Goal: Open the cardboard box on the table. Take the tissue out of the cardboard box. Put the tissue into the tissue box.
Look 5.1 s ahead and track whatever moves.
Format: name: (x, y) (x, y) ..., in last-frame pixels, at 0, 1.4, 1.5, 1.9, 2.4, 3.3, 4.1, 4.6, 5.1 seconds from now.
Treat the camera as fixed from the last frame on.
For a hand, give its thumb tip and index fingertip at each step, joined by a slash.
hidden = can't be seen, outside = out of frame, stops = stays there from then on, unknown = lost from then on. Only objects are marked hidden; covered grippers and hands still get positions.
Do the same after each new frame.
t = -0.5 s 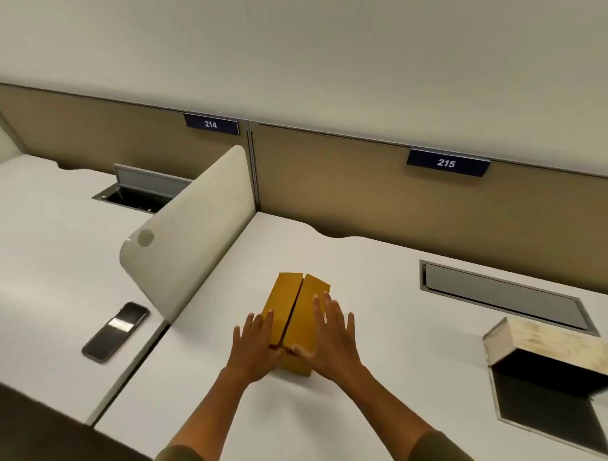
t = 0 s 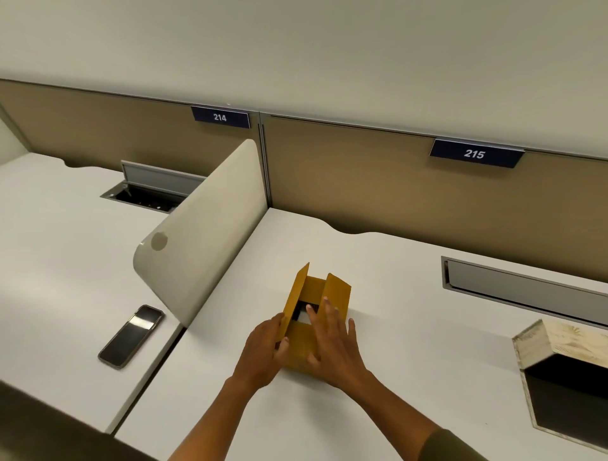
yellow-brown cardboard box: (313, 321) (312, 332) (311, 333) (307, 321) stops
stack of white tissues: (305, 317) (305, 317) (305, 317) (305, 317) (317, 321) (317, 317) (337, 302) (404, 308) (512, 346)
left hand: (287, 335)/(287, 315) (287, 357)/(299, 346) (288, 362)/(305, 344) (314, 335)/(301, 307) (318, 327)/(311, 313) (321, 326)/(324, 318) (335, 313)/(321, 289) (389, 340)/(376, 311) (455, 353)/(422, 303)
right hand: (308, 351)/(311, 306) (315, 371)/(310, 352) (315, 379)/(309, 353) (309, 328)/(327, 309) (316, 311)/(327, 319) (309, 312)/(315, 313) (334, 284)/(343, 281) (405, 283)/(410, 274) (539, 361)/(536, 325)

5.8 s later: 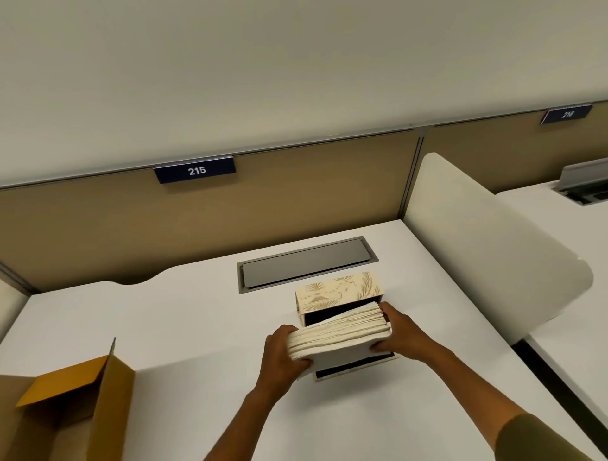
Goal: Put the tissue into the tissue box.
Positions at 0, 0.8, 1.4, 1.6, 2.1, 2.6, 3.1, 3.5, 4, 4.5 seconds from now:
stack of white tissues: (340, 338) (349, 347) (349, 351) (346, 345) (343, 335) (342, 337) (344, 341) (344, 341) (344, 341) hidden
cream patterned tissue box: (339, 299) (339, 299) (339, 299) (339, 299) (339, 299) (339, 299) (338, 300) (338, 302) (345, 317) (351, 333)
left hand: (313, 361)/(301, 335) (328, 358)/(319, 333) (328, 357)/(319, 332) (326, 360)/(313, 337) (320, 332)/(316, 339) (319, 326)/(316, 337) (303, 298)/(305, 301) (306, 305)/(302, 305) (315, 327)/(307, 329) (315, 364)/(314, 369)
right hand: (368, 353)/(368, 311) (379, 348)/(371, 310) (380, 346)/(376, 322) (380, 343)/(378, 316) (376, 319)/(375, 317) (375, 319)/(378, 318) (375, 278)/(373, 281) (376, 288)/(378, 285) (386, 307)/(388, 302) (395, 340)/(399, 333)

